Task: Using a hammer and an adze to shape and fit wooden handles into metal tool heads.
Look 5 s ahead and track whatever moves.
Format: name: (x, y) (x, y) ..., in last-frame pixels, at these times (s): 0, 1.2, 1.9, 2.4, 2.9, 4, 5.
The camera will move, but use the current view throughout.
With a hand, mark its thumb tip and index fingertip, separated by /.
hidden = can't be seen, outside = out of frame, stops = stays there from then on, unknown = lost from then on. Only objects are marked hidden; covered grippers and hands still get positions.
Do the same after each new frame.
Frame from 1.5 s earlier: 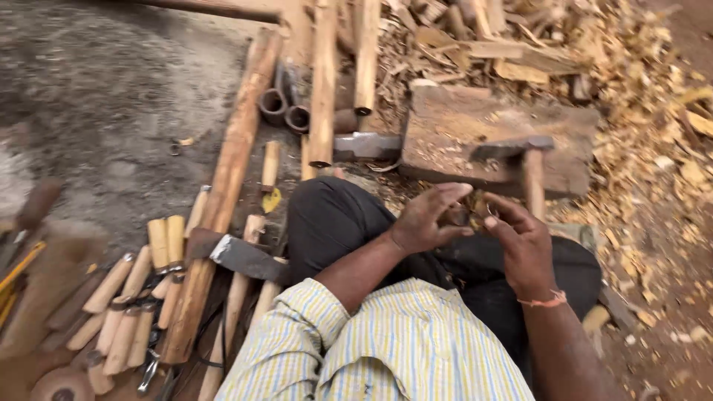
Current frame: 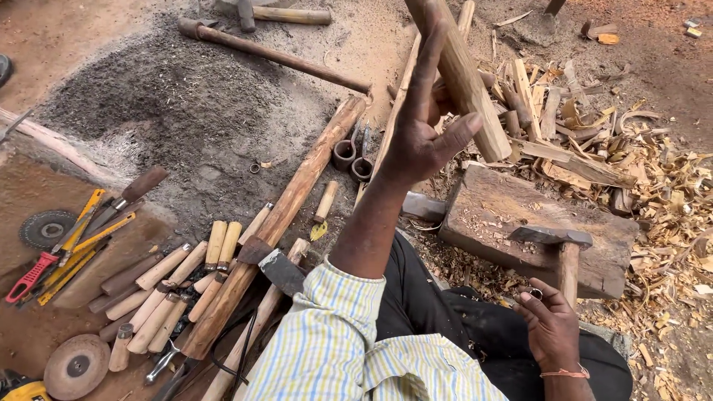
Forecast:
short wooden handle: (462, 72) (450, 177) (450, 183) (447, 185) (447, 181) (452, 176) (447, 186)
small metal ferrule ring: (536, 294) (481, 252) (475, 253) (473, 251) (474, 247) (472, 249) (613, 298)
left hand: (476, 121)/(441, 48) (455, 170)/(466, 163) (456, 173)/(459, 171) (448, 170)/(456, 175) (453, 174)/(455, 173) (465, 185)/(455, 178) (448, 182)/(458, 178)
right hand: (529, 296)/(530, 281) (481, 241)/(478, 228) (472, 238)/(468, 230) (469, 237)/(467, 229) (464, 234)/(467, 226) (466, 240)/(473, 229) (609, 302)/(614, 301)

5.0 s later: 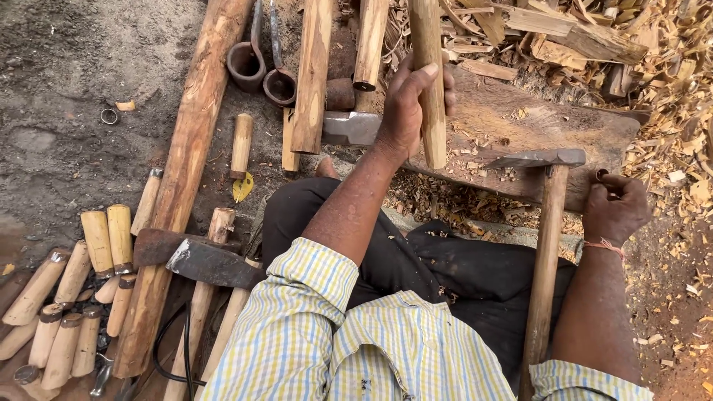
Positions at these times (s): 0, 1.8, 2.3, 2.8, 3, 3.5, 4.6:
short wooden handle: (428, 72) hidden (276, 63) hidden hidden hidden (401, 85)
small metal ferrule ring: (602, 176) (602, 152) stops
adze with wooden handle: (549, 228) (549, 228) (549, 228) (549, 228) (559, 222) (577, 211) (510, 190)
right hand: (601, 186)/(607, 185) outside unknown

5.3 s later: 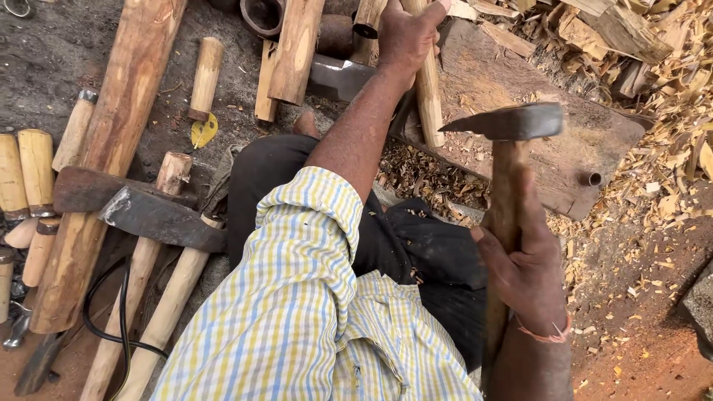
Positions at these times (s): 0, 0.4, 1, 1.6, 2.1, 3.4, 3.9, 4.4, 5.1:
adze with wooden handle: (507, 206) (479, 200) (502, 209) (569, 228) (536, 224) (486, 200) (479, 203) (492, 200) (567, 229)
left hand: (444, 5)/(426, 7) (443, 3)/(431, 2) (443, 10)/outside (454, 9)/(445, 12) (442, 1)/(433, 6) (447, 4)/(434, 2) (445, 8)/(436, 7) (447, 10)/outside (441, 7)/(430, 4)
right hand: (476, 234)/(522, 170) (468, 228)/(510, 167) (477, 230)/(526, 166) (516, 252)/(600, 193) (495, 244)/(559, 188) (488, 221)/(546, 157) (472, 221)/(519, 155) (487, 221)/(543, 156) (513, 248)/(605, 193)

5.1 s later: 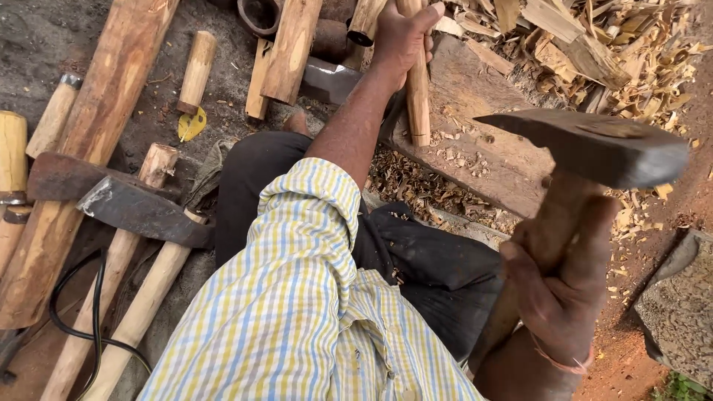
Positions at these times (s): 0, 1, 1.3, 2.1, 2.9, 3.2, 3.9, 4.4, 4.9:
adze with wooden handle: (554, 228) (557, 233) (480, 201) (555, 241) (491, 214) (479, 214) (590, 252) (582, 255) (595, 259)
left hand: (431, 16)/(419, 13) (435, 16)/(423, 9) (438, 19)/(428, 6) (433, 21)/(422, 9) (428, 16)/(419, 5) (438, 27)/(432, 15) (433, 25)/(420, 14) (446, 21)/(434, 15) (428, 23)/(427, 13)
right hand: (499, 248)/(588, 195) (501, 250)/(593, 197) (459, 218)/(506, 155) (504, 251)/(593, 202) (462, 230)/(510, 170) (462, 233)/(500, 177) (531, 260)/(657, 218) (522, 264)/(634, 218) (531, 262)/(649, 220)

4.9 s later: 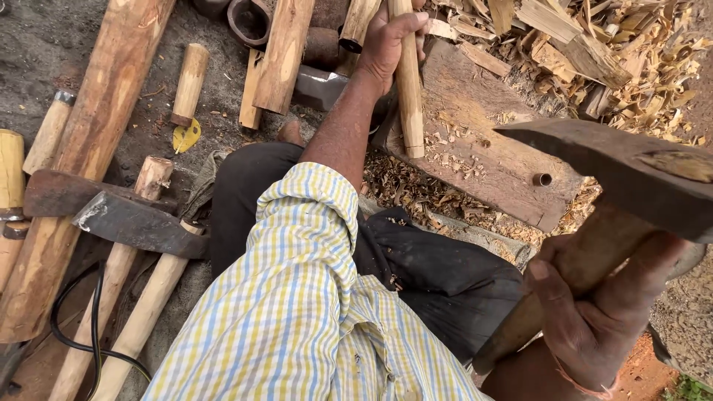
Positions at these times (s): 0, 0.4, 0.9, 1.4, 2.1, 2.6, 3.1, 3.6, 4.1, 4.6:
short wooden handle: (408, 69) (409, 27) (475, 135) (469, 43) (455, 47) (449, 52) (450, 56) (454, 51) (452, 52) (458, 55)
adze with wooden handle: (588, 251) (496, 202) (502, 170) (489, 181) (524, 220) (569, 234) (467, 193) (464, 193) (465, 193) (458, 193)
left hand: (423, 17)/(423, 7) (428, 4)/outside (514, 129)/(513, 114) (515, 8)/outside (511, 14)/(497, 27) (505, 16)/(494, 28) (510, 31)/(491, 34) (505, 28)/(491, 31) (509, 25)/(498, 30) (513, 27)/(493, 28)
right hand: (526, 255)/(640, 211) (469, 212)/(515, 160) (472, 184)/(527, 133) (462, 193)/(515, 143) (483, 228)/(556, 164) (518, 228)/(639, 165) (447, 204)/(493, 142) (446, 204)/(487, 144) (465, 211)/(513, 144) (444, 207)/(482, 143)

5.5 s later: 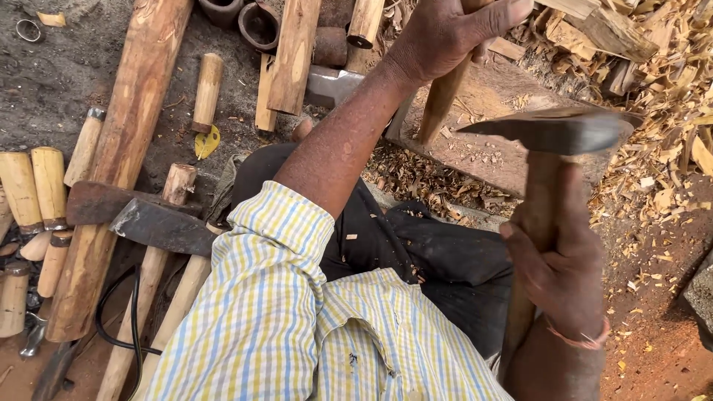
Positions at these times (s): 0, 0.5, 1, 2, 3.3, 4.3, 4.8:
adze with wooden handle: (539, 217) (552, 218) (537, 213) (532, 234) (585, 254) (494, 201) (478, 201)
left hand: (511, 21)/(492, 37) (506, 23)/(498, 26) (509, 27)/(501, 27) (515, 25)/(509, 29) (508, 21)/(510, 19) (501, 6)/(504, 16) (507, 7)/(506, 10)
right hand: (508, 232)/(577, 168) (520, 232)/(604, 167) (498, 223)/(542, 155) (524, 252)/(632, 191) (517, 250)/(607, 185) (474, 220)/(512, 156) (464, 215)/(495, 155)

